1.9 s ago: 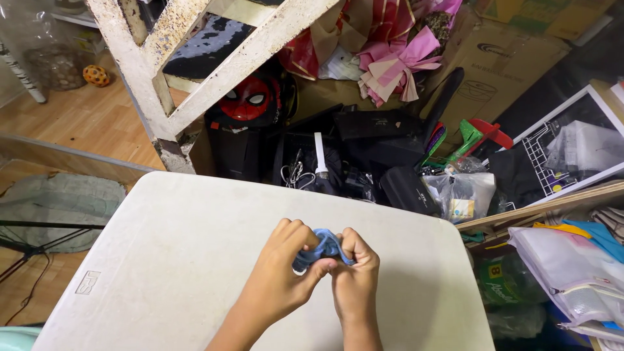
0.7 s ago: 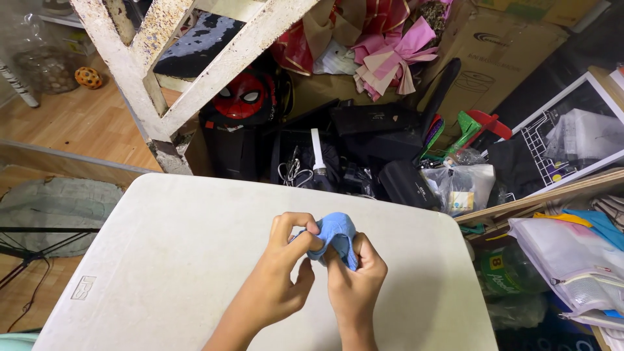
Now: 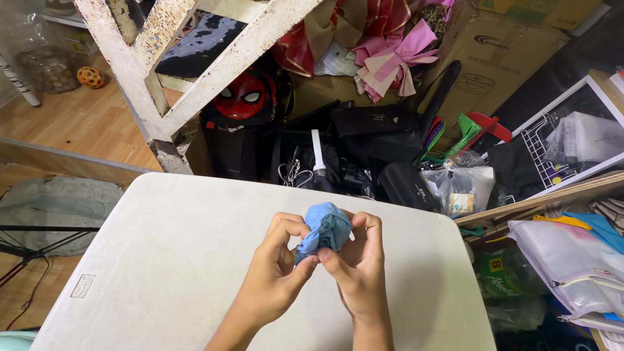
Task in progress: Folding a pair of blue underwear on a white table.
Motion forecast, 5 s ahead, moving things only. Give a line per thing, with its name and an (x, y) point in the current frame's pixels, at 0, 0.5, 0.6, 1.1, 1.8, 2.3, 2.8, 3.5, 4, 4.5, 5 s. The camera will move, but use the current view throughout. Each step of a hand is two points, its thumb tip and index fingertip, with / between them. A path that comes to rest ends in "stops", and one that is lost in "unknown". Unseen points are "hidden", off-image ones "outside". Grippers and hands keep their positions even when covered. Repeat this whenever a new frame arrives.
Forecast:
blue underwear: (325, 231) (322, 231) (322, 230) (317, 225) (304, 255) (317, 234) (343, 221) (323, 243) (315, 236) (322, 253) (330, 270)
left hand: (315, 263)/(314, 239) (303, 240)/(281, 223) (304, 238)/(278, 232) (302, 238)/(307, 220) (279, 225)/(287, 223) (275, 220)/(283, 220) (295, 258)/(308, 266) (312, 254)/(310, 244) (256, 234)/(273, 210) (248, 232)/(274, 224) (308, 264)/(314, 242)
right hand: (323, 256)/(348, 223) (336, 254)/(346, 211) (336, 252)/(345, 211) (330, 242)/(334, 210) (327, 263)/(308, 241) (342, 244)/(336, 223) (363, 236)/(362, 223) (336, 245)/(337, 224) (379, 240)/(371, 225) (396, 248)/(400, 226) (355, 253)/(364, 231)

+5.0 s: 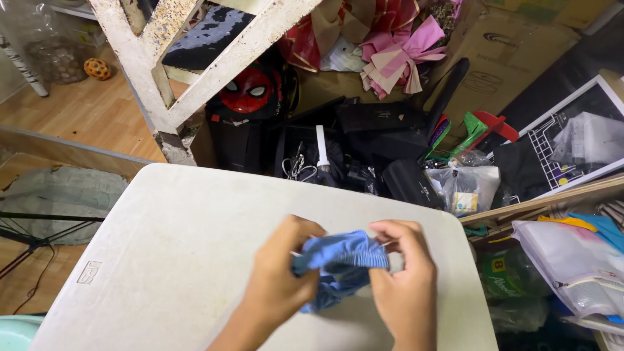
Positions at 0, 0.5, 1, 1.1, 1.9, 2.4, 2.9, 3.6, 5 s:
blue underwear: (337, 265) (323, 285) (327, 228) (326, 236) (314, 299) (318, 309) (323, 323) (320, 326) (320, 338)
left hand: (315, 258)/(322, 237) (259, 288)/(274, 264) (264, 236)/(288, 214) (262, 249)/(284, 236) (254, 339)/(256, 337) (270, 317)/(292, 308) (341, 254)/(347, 255) (309, 272)/(309, 247) (312, 286)/(312, 290)
right hand: (362, 250)/(372, 228) (389, 299)/(374, 274) (389, 239)/(395, 217) (388, 261)/(375, 234) outside/(359, 340) (367, 348)/(380, 333) outside (336, 290)/(344, 258) (347, 303)/(342, 293)

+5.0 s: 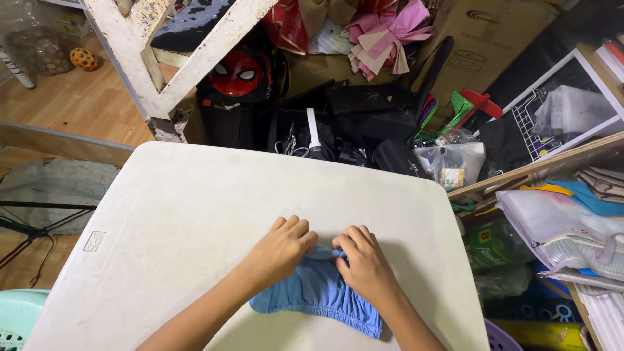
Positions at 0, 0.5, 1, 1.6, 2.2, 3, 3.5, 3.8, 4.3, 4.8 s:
blue underwear: (315, 289) (315, 290) (314, 296) (305, 299) (314, 297) (308, 305) (317, 310) (324, 310) (307, 304) (308, 302)
left hand: (306, 244)/(307, 247) (291, 268)/(295, 259) (289, 274)/(292, 269) (263, 296)/(282, 279) (267, 316)/(268, 287) (267, 299)/(270, 287) (278, 315)/(290, 301) (318, 327)/(331, 316) (351, 332)/(366, 313) (360, 323)/(360, 317)
right hand: (339, 258)/(335, 249) (348, 287)/(344, 280) (341, 290)/(336, 280) (323, 317)/(320, 291) (295, 302)/(281, 275) (351, 314)/(350, 298) (355, 332)/(356, 297) outside/(370, 301) outside/(379, 330) (381, 333)/(381, 320)

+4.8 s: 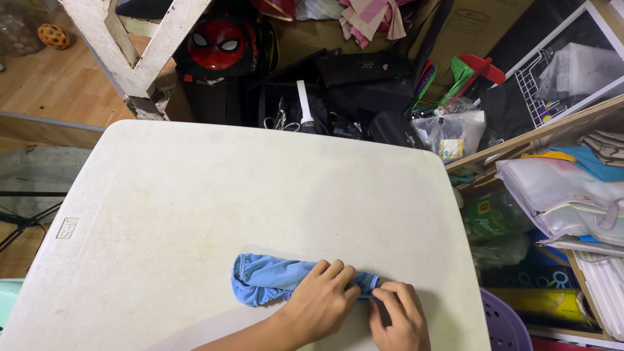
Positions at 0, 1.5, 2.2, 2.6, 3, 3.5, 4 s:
blue underwear: (297, 279) (292, 279) (287, 281) (283, 280) (291, 280) (268, 275) (273, 274)
left hand: (350, 298)/(350, 292) (330, 291)/(350, 266) (318, 292)/(322, 279) (316, 291)/(320, 279) (285, 286)/(295, 270) (274, 297)/(275, 263) (263, 293)/(270, 265)
right hand: (373, 307)/(372, 294) (355, 290)/(364, 277) (354, 293)/(353, 273) (341, 293)/(343, 280) (312, 288)/(313, 272) (292, 288)/(280, 271) (288, 299)/(294, 261)

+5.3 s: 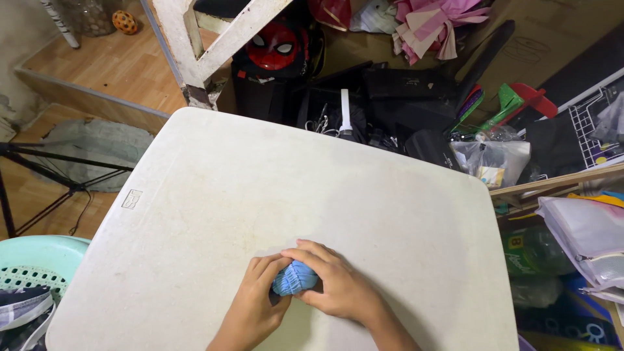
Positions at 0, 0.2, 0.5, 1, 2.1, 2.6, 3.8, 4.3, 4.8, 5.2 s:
blue underwear: (294, 278) (301, 271) (347, 211) (394, 149) (390, 154) (385, 163) (379, 181) (373, 151) (381, 152) (354, 153)
left hand: (284, 300)/(294, 262) (292, 289)/(298, 256) (340, 225)/(334, 203) (388, 177)/(391, 156) (375, 178)/(376, 148) (381, 173)/(382, 144) (367, 174)/(376, 158) (357, 152)/(353, 125) (361, 171)/(375, 121) (351, 151)/(342, 131)
right hand: (303, 298)/(285, 254) (307, 288)/(298, 252) (343, 232)/(353, 197) (386, 183)/(408, 141) (391, 177)/(400, 151) (379, 178)/(409, 139) (374, 186)/(378, 173) (400, 174)/(393, 149) (391, 166)/(397, 163) (378, 174)/(383, 156)

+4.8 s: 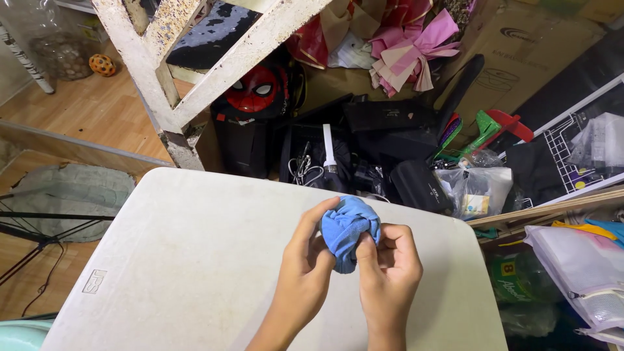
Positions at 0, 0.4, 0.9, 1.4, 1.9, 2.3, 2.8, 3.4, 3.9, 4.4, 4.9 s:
blue underwear: (349, 230) (321, 232) (316, 232) (338, 241) (335, 237) (333, 233) (346, 268) (367, 261) (350, 259) (332, 247) (331, 244)
left hand: (328, 256)/(339, 202) (317, 232)/(305, 211) (304, 224)/(300, 210) (311, 229)/(313, 219) (312, 228)/(303, 213) (299, 221)/(297, 212) (326, 242)/(347, 248) (342, 249)/(351, 250) (343, 261)/(340, 236) (317, 231)/(313, 215) (319, 223)/(322, 210)
right hand: (363, 242)/(369, 238) (349, 252)/(353, 232) (345, 259)/(346, 256) (388, 246)/(375, 232) (395, 251)/(380, 237) (395, 237)/(377, 228) (376, 223)/(365, 219) (374, 235)/(382, 230) (386, 228)/(378, 227) (340, 230)/(341, 220) (355, 235)/(345, 222)

